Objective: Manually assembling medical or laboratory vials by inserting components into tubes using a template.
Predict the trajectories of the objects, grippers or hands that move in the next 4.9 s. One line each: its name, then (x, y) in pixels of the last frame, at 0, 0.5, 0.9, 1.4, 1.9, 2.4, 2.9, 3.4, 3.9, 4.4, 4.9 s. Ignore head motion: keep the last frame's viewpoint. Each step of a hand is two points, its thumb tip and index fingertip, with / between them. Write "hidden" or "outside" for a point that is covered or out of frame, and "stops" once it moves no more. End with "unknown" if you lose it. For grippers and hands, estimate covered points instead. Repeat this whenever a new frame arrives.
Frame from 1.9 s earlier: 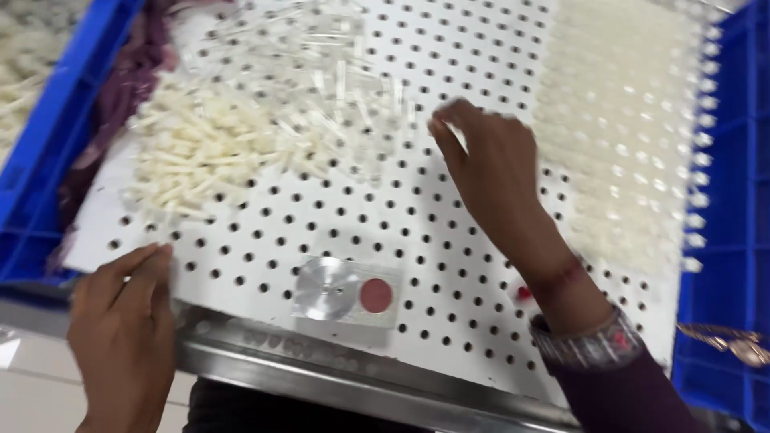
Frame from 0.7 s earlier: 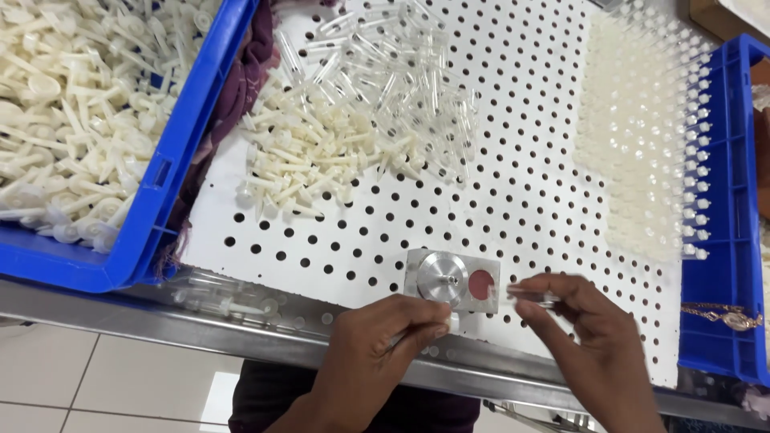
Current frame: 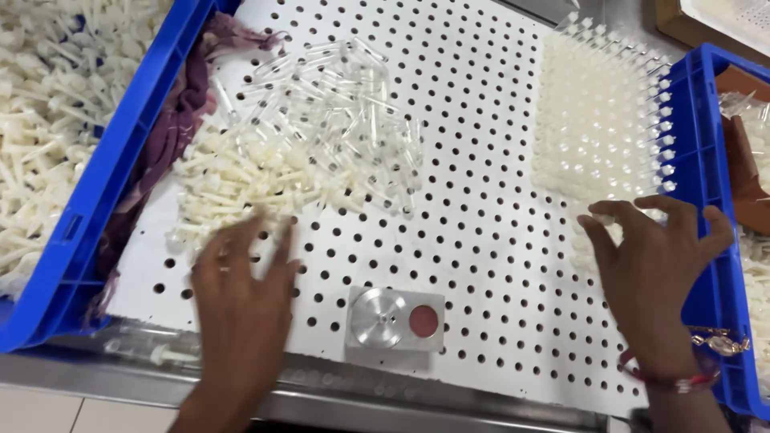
clear tube: hidden (426, 151) (474, 307) (456, 332) (449, 341) hidden hidden hidden hidden hidden hidden
white plastic stem insert: hidden hidden hidden (379, 363) (427, 346) hidden hidden hidden hidden hidden hidden
clear tube: hidden hidden (492, 317) (492, 317) (492, 317) (492, 317) (498, 301) (410, 320) (456, 379) hidden hidden
white plastic stem insert: hidden hidden hidden hidden hidden hidden hidden (325, 330) (443, 371) hidden hidden
left hand: (302, 276)/(308, 236) (304, 251)/(302, 233) (312, 327)/(312, 315) (369, 377)/(373, 365) (411, 356)/(423, 339) (281, 262)/(270, 222) (258, 281)/(275, 238) (316, 335)/(316, 321) (425, 388)/(428, 377) (273, 272)/(262, 238) (269, 277)/(272, 260)
right hand: (591, 225)/(604, 216) (430, 156)/(432, 153) (478, 312)/(478, 293) (457, 355)/(462, 325) (457, 344)/(456, 324) (588, 238)/(600, 230) (492, 339)/(507, 324) (453, 348)/(448, 312) (471, 382)/(472, 360) (567, 237)/(588, 216) (450, 270)/(457, 261)

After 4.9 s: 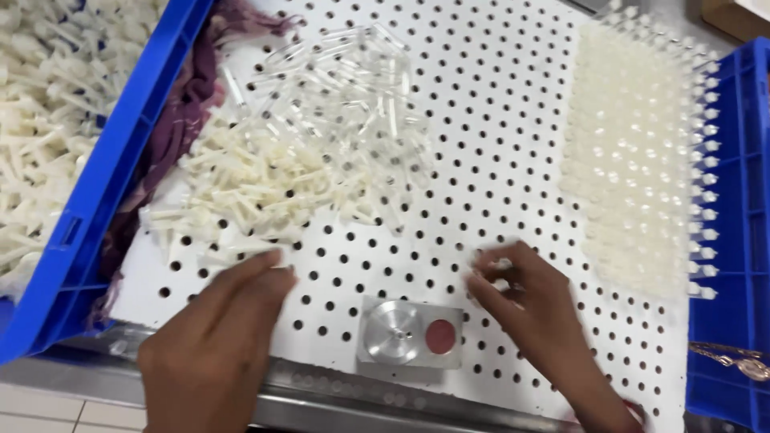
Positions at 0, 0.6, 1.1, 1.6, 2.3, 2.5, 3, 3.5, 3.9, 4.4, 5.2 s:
clear tube: (491, 267) (495, 351) (491, 381) hidden hidden hidden hidden hidden hidden hidden hidden
white plastic stem insert: hidden (412, 368) (481, 399) hidden hidden hidden hidden hidden hidden hidden hidden
clear tube: hidden hidden hidden hidden (474, 334) (476, 339) (477, 352) hidden hidden hidden hidden
white plastic stem insert: hidden hidden hidden hidden hidden (395, 354) (450, 368) hidden hidden hidden hidden
clear tube: hidden hidden hidden hidden hidden hidden hidden hidden (471, 176) (495, 310) (469, 353)
left hand: (279, 292)/(283, 275) (398, 381)/(404, 361) (440, 420)/(471, 404) (303, 275)/(312, 235) (315, 357)/(342, 314) (371, 376)/(387, 352) (430, 394)/(448, 368) (293, 263)/(299, 222) (277, 289)/(294, 249) (301, 349)/(320, 311) (419, 386)/(429, 357)
right hand: (472, 280)/(480, 270) (489, 371)/(493, 340) (504, 377)/(493, 366) (535, 257)/(552, 233) (487, 357)/(483, 323) (479, 367)/(479, 327) (490, 368)/(495, 340) (583, 201)/(613, 186) (448, 168)/(454, 161) (507, 314)/(518, 270) (491, 359)/(482, 329)

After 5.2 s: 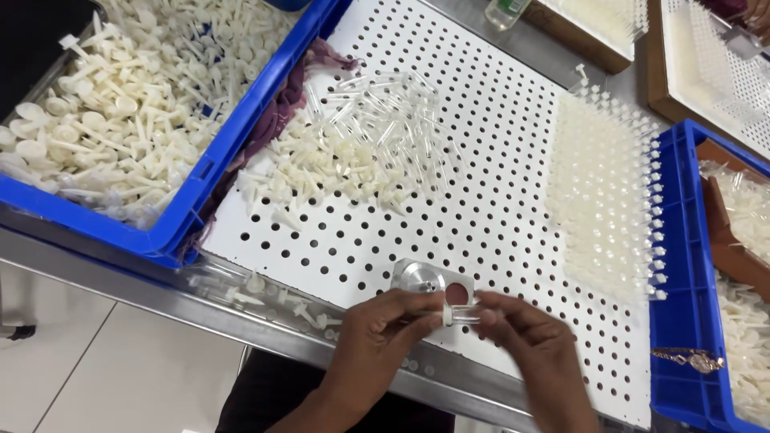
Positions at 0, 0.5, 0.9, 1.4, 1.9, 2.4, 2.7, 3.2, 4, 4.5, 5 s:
clear tube: (469, 315) (477, 289) hidden hidden hidden hidden hidden hidden hidden hidden hidden
white plastic stem insert: (446, 315) (468, 285) hidden hidden hidden hidden hidden hidden hidden hidden hidden
clear tube: hidden hidden hidden (490, 238) (466, 295) (468, 327) (488, 304) hidden hidden hidden hidden
white plastic stem insert: hidden hidden hidden hidden (405, 300) (450, 325) (482, 295) hidden hidden hidden hidden
clear tube: hidden hidden hidden hidden hidden hidden hidden hidden (459, 297) (464, 324) (574, 270)
white plastic stem insert: hidden hidden hidden (392, 211) (392, 211) (392, 211) (392, 211) (398, 245) (407, 297) (448, 322) (575, 268)
left hand: (433, 325)/(440, 305) (440, 303)/(460, 287) (395, 205)/(405, 186) (354, 274)/(373, 243) (393, 315)/(398, 305) (436, 318)/(444, 308) (448, 311)/(473, 294) (371, 256)/(391, 224) (388, 318)/(397, 304) (432, 317)/(444, 306) (341, 223)/(361, 184)
right hand: (487, 316)/(480, 299) (491, 290)/(478, 276) (549, 217)/(565, 205) (482, 248)/(486, 222) (466, 318)/(468, 278) (479, 338)/(486, 317) (515, 305)/(511, 304) (467, 194)/(473, 180) (458, 320)/(458, 280) (471, 338)/(482, 315) (560, 267)/(570, 260)

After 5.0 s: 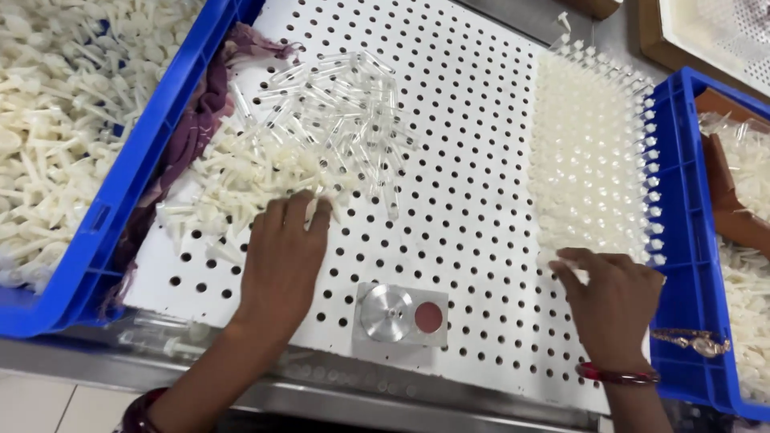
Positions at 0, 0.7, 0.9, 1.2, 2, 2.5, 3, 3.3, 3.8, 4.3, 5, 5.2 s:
clear tube: hidden (489, 305) (447, 311) (470, 320) hidden hidden hidden hidden hidden hidden hidden hidden
clear tube: hidden hidden hidden hidden hidden (435, 171) (451, 326) (473, 333) (468, 305) hidden hidden hidden
white plastic stem insert: hidden hidden hidden hidden hidden hidden hidden (405, 343) (451, 314) hidden hidden hidden
white plastic stem insert: hidden hidden hidden hidden hidden hidden hidden hidden hidden hidden (299, 317) (356, 334)
left hand: (302, 246)/(321, 199) (338, 309)/(335, 288) (311, 325)/(327, 298) (382, 365)/(392, 349) (365, 226)/(385, 188) (358, 260)/(388, 202) (313, 339)/(339, 309) (395, 359)/(401, 340) (421, 338)/(444, 318) (337, 247)/(354, 210) (318, 316)/(322, 301) (361, 344)/(364, 327)
right hand: (555, 267)/(565, 258) (477, 316)/(478, 298) (449, 325)/(446, 292) (469, 337)/(470, 310) (557, 208)/(567, 203) (425, 175)/(430, 166) (461, 335)/(455, 312) (467, 351)/(467, 326) (483, 302)/(472, 298) (468, 189)/(475, 177) (447, 333)/(442, 303) (453, 339)/(447, 305)

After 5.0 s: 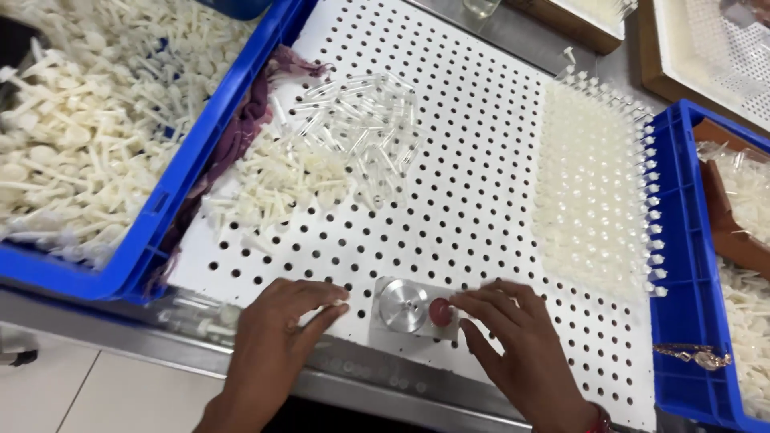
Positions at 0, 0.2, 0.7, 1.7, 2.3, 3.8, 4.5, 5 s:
clear tube: (455, 313) (467, 316) (445, 354) hidden hidden hidden hidden hidden
white plastic stem insert: (320, 312) (373, 328) (429, 349) hidden hidden hidden hidden hidden
clear tube: hidden hidden hidden (409, 167) (452, 315) hidden hidden hidden
white plastic stem insert: hidden hidden hidden (331, 201) (347, 288) hidden hidden hidden
left hand: (338, 311)/(341, 297) (378, 337)/(381, 322) (417, 337)/(427, 328) (323, 233)/(337, 200) (319, 319)/(343, 287) (559, 221)/(562, 219) (549, 229)/(554, 228) (304, 261)/(280, 211)
right hand: (459, 331)/(455, 302) (465, 337)/(460, 303) (462, 359)/(466, 336) (424, 172)/(419, 165) (456, 336)/(451, 299) (575, 294)/(589, 280) (587, 209)/(564, 194) (527, 204)/(526, 184)

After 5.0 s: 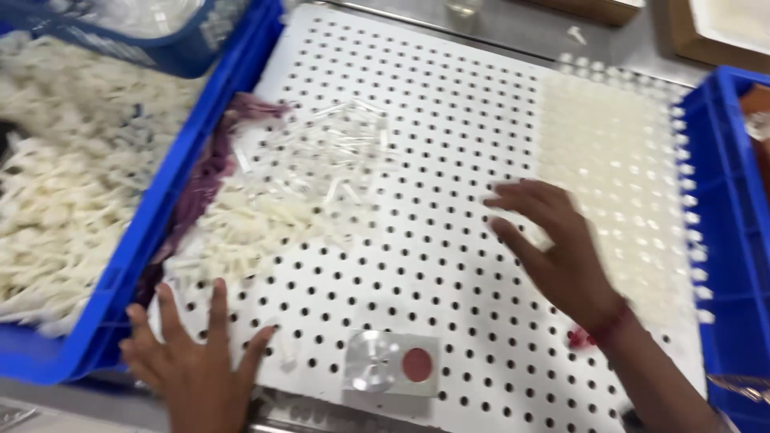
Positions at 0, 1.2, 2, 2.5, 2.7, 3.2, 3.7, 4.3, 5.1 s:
clear tube: hidden hidden (402, 198) (441, 363) (425, 370) (433, 408) (708, 329) hidden hidden
white plastic stem insert: hidden hidden hidden (292, 392) (308, 418) (411, 403) (708, 329) hidden hidden
left hand: (267, 327)/(230, 282) (288, 306)/(268, 260) (188, 380)/(203, 329) (308, 397)/(285, 363) (332, 423)/(302, 407) (395, 412)/(399, 394) (402, 371)/(409, 354) (377, 331)/(385, 324) (272, 339)/(270, 325)
right hand: (495, 228)/(490, 204) (385, 243)/(376, 223) (398, 207)/(396, 186) (447, 381)/(438, 344) (430, 382)/(413, 345) (447, 415)/(447, 391) (693, 330)/(706, 325) outside outside/(760, 190)

